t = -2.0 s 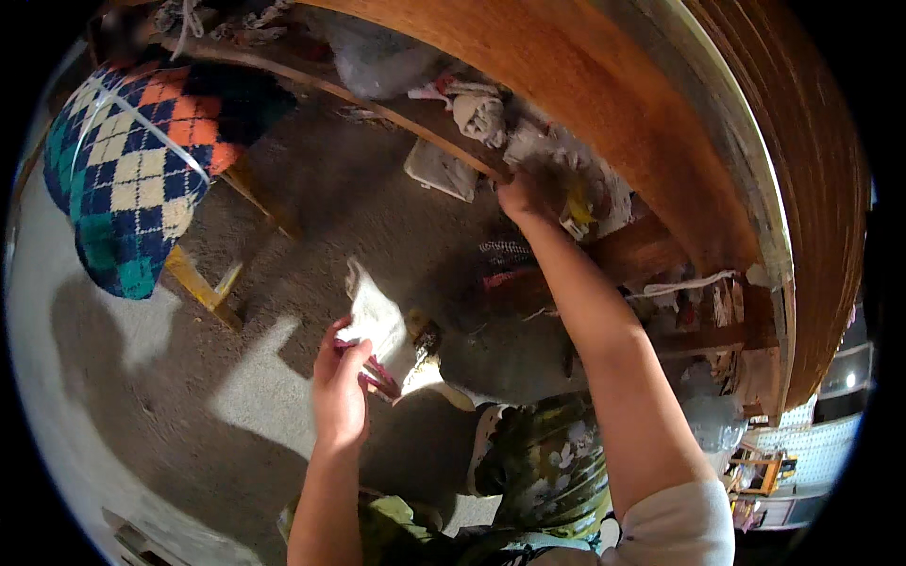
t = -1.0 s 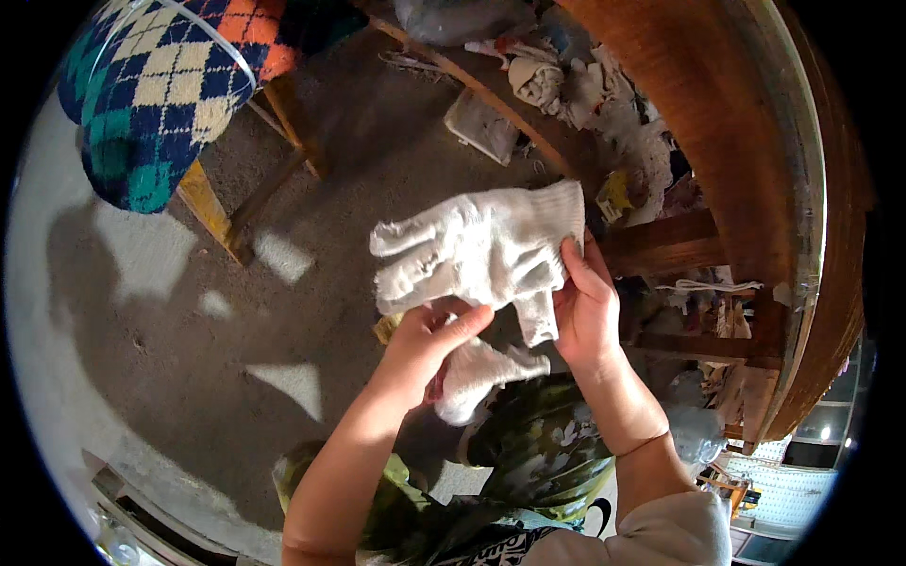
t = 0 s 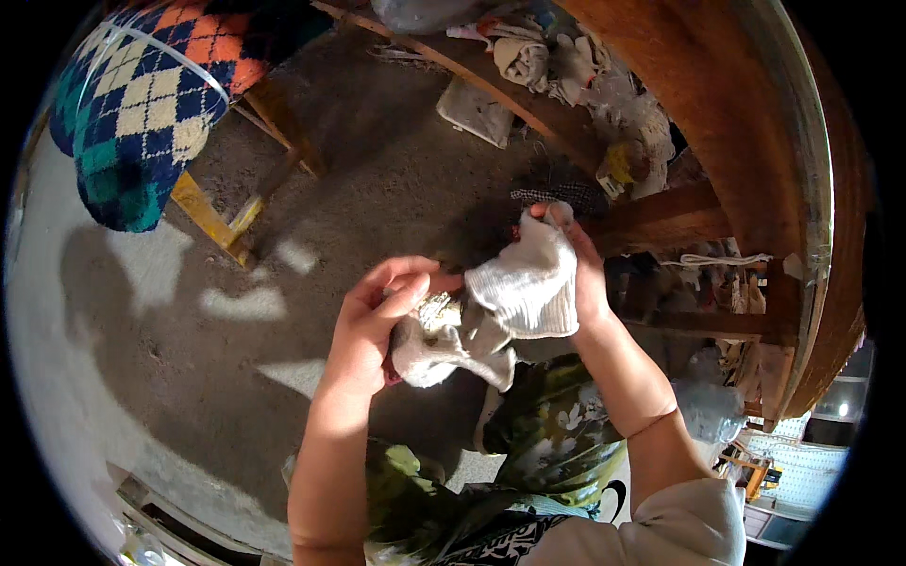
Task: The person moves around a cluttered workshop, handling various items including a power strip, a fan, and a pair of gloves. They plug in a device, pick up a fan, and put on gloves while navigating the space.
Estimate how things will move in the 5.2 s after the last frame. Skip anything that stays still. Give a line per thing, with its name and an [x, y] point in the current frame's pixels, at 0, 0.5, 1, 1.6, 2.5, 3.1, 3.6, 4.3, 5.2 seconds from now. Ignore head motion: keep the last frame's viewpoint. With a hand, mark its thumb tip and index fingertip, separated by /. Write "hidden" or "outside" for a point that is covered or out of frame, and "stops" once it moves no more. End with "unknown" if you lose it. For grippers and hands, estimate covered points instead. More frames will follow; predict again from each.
white knit glove with red cuff: [432, 354] [427, 337] [376, 280] [365, 326] [349, 319] [431, 140] [763, 4] stops
white knit work glove: [527, 280] [528, 271] [531, 168] [540, 185] [578, 61] [578, 61] [578, 61] [590, 70] [475, 267]
left hand: [423, 280]/[440, 273] [385, 252]/[446, 262] [310, 255]/[348, 231] [313, 280]/[341, 270] [296, 278]/[325, 264] [295, 274]/[317, 224] [348, 261]/[366, 251] [349, 277]/[372, 271] [425, 280]/[427, 248]
right hand: [558, 213]/[530, 211] [570, 200]/[543, 203] [572, 146]/[582, 134] [576, 139]/[580, 125] [495, 154]/[483, 139] [698, 149]/[609, 56] unknown

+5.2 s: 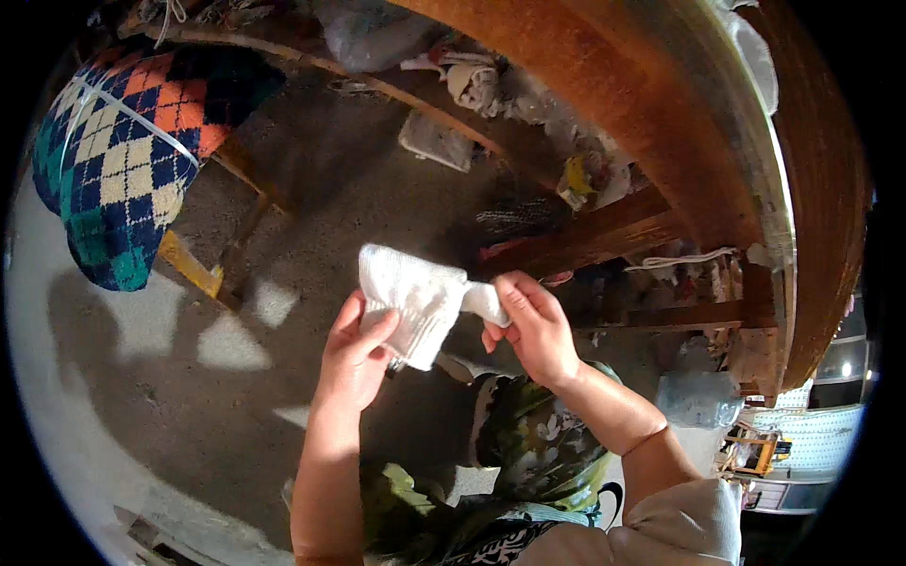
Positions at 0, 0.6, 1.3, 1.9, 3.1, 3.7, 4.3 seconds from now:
white knit work glove: [420, 299] [415, 313] hidden hidden hidden hidden [799, 509]
left hand: [383, 312]/[385, 281] [429, 359]/[377, 332] [743, 498]/[701, 528] unknown
right hand: [507, 283]/[487, 293] [454, 356]/[455, 338] [830, 437]/[831, 409] [843, 417]/[836, 407] unknown

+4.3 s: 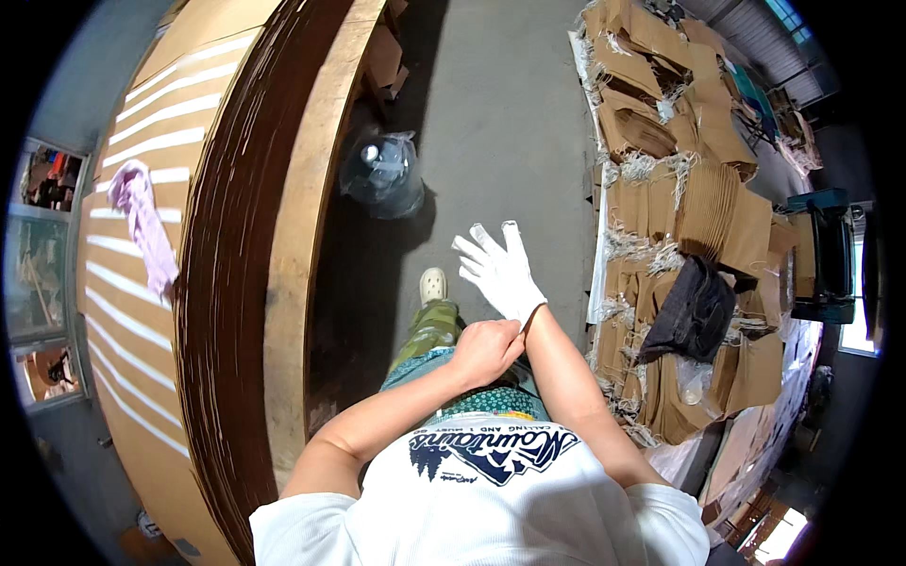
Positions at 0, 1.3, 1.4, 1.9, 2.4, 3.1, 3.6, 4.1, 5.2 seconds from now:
white knit work glove: [504, 277] [601, 22] [591, 13] outside outside outside outside outside outside
left hand: [524, 338]/[509, 341] [619, 26]/[621, 22] [611, 22]/[615, 16] outside outside outside outside outside outside
right hand: [511, 225]/[470, 231] [575, 30]/[578, 19] [567, 22]/[570, 12] outside outside outside outside outside outside

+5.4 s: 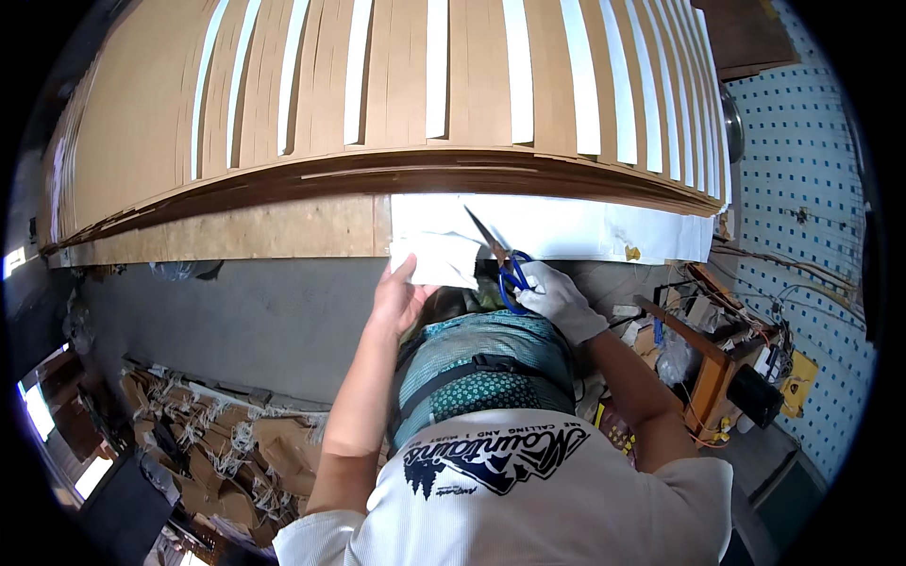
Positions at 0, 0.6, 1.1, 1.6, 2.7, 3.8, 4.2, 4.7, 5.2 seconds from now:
white knit work glove: [558, 300] [534, 309] [547, 398] [592, 416] [717, 423] [628, 430] [482, 470] [332, 409] [193, 368]
blue-handled scissors: [501, 256] [483, 269] [539, 349] [615, 386] [734, 417] hidden hidden hidden hidden
piece of white paper: [437, 259] [391, 290] [431, 280] [534, 297] [682, 301] [604, 422] [441, 466] [311, 414] [209, 382]
left hand: [411, 255]/[417, 244] [375, 289]/[373, 279] [429, 266]/[428, 255] [546, 289]/[543, 279] [690, 298]/[684, 290] [605, 440]/[610, 421] [451, 463]/[438, 450] [314, 412]/[326, 401] [216, 368]/[222, 361]
right hand: [524, 293]/[524, 275] [497, 298]/[503, 284] [535, 378]/[538, 371] [607, 400]/[596, 398] [726, 416]/[727, 421] [601, 437]/[598, 427] [450, 483]/[442, 467] [310, 423]/[310, 411] [190, 388]/[189, 381]

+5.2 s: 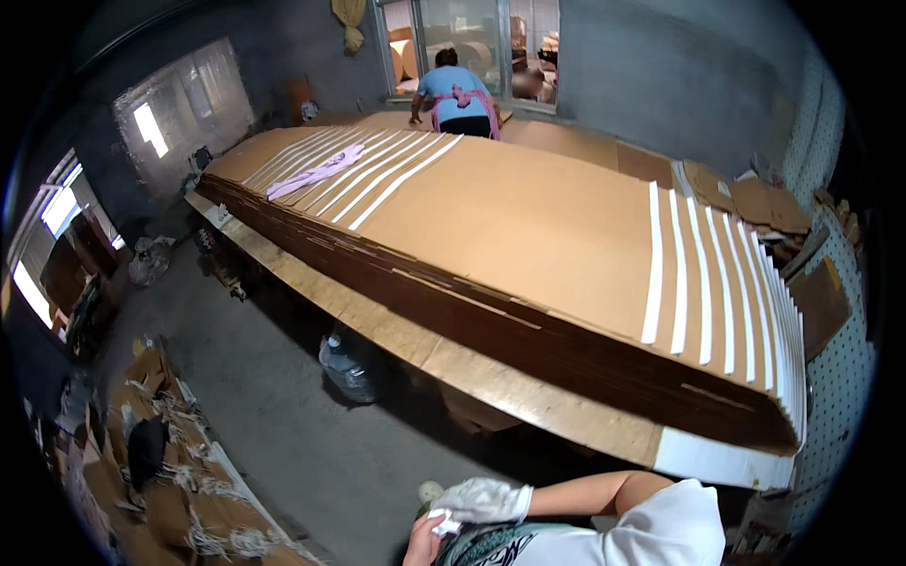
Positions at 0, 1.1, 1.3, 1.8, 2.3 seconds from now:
white knit work glove: [481, 501] [292, 354] [246, 345] [206, 308] [186, 274]
piece of white paper: [444, 524] [280, 373] [239, 364] [197, 325] [179, 281]
left hand: [439, 514]/[449, 511] [283, 378]/[290, 377] [244, 369]/[251, 371] [202, 328]/[207, 328] [178, 284]/[180, 284]
right hand: [453, 519]/[441, 510] [273, 367]/[272, 364] [234, 360]/[232, 355] [197, 317]/[198, 314] [178, 278]/[181, 280]

